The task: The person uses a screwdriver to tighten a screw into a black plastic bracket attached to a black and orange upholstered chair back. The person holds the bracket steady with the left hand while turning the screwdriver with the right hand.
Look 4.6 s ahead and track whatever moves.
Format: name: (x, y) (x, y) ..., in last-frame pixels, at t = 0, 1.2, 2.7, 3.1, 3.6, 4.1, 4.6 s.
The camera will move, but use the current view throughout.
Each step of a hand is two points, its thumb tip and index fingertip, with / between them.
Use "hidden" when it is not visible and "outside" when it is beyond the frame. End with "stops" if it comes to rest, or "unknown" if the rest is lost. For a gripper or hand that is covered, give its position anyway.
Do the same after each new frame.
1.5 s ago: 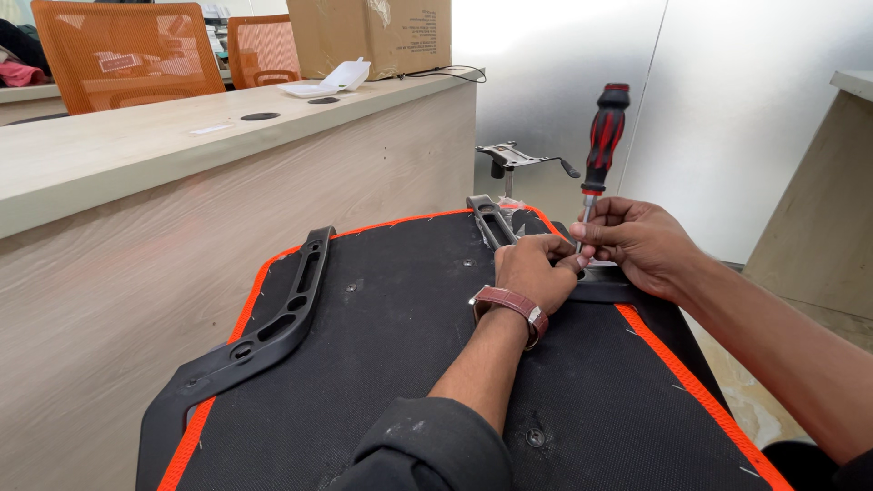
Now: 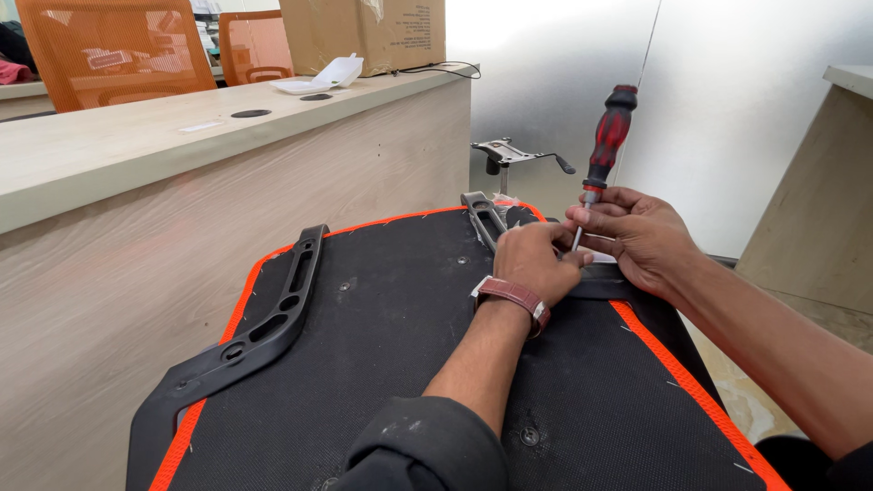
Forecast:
left hand: (591, 254)/(574, 246) (588, 241)/(579, 238) (593, 248)/(576, 238) (587, 245)/(580, 236) (587, 241)/(579, 237) (579, 241)/(576, 234) (587, 245)/(576, 241)

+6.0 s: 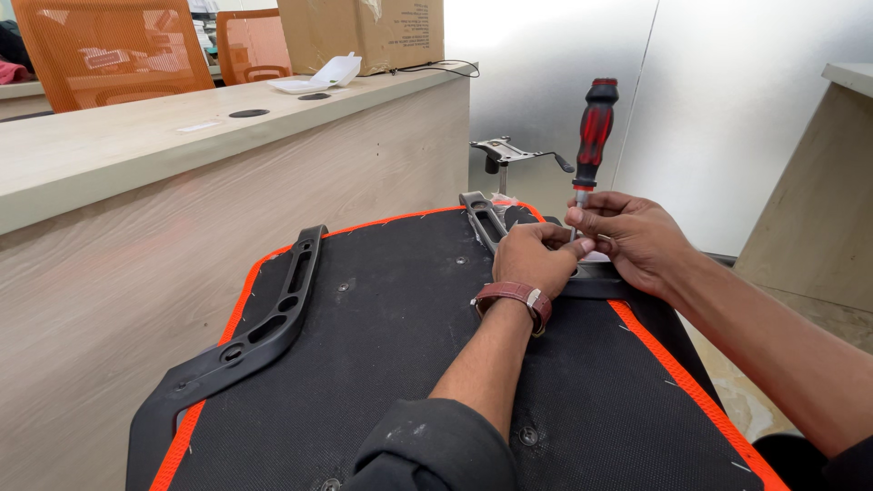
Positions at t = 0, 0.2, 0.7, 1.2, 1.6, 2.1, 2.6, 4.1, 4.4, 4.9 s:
red and black screwdriver: (589, 157) (593, 157) (592, 157) (588, 157) (603, 158) (600, 158) (608, 154) (595, 155) stops

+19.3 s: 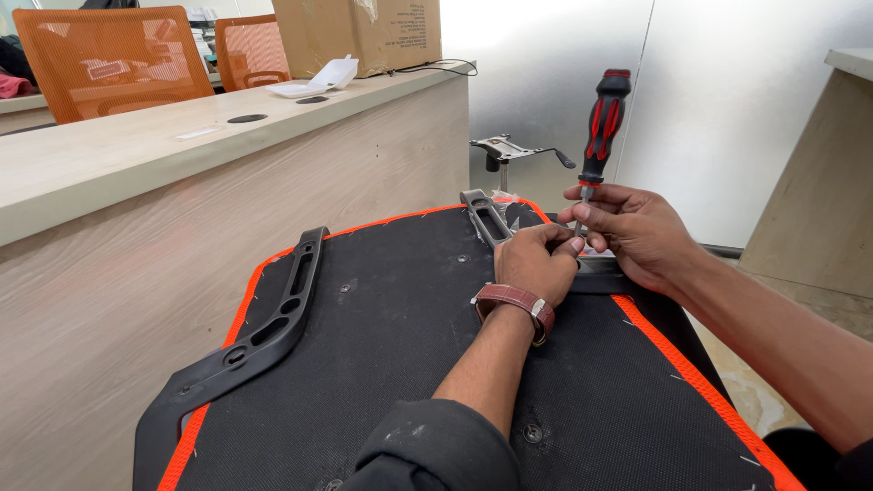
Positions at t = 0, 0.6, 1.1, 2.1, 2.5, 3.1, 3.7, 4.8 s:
red and black screwdriver: (597, 151) (583, 151) (593, 152) (593, 151) (590, 151) (576, 153) (568, 155) (578, 153)

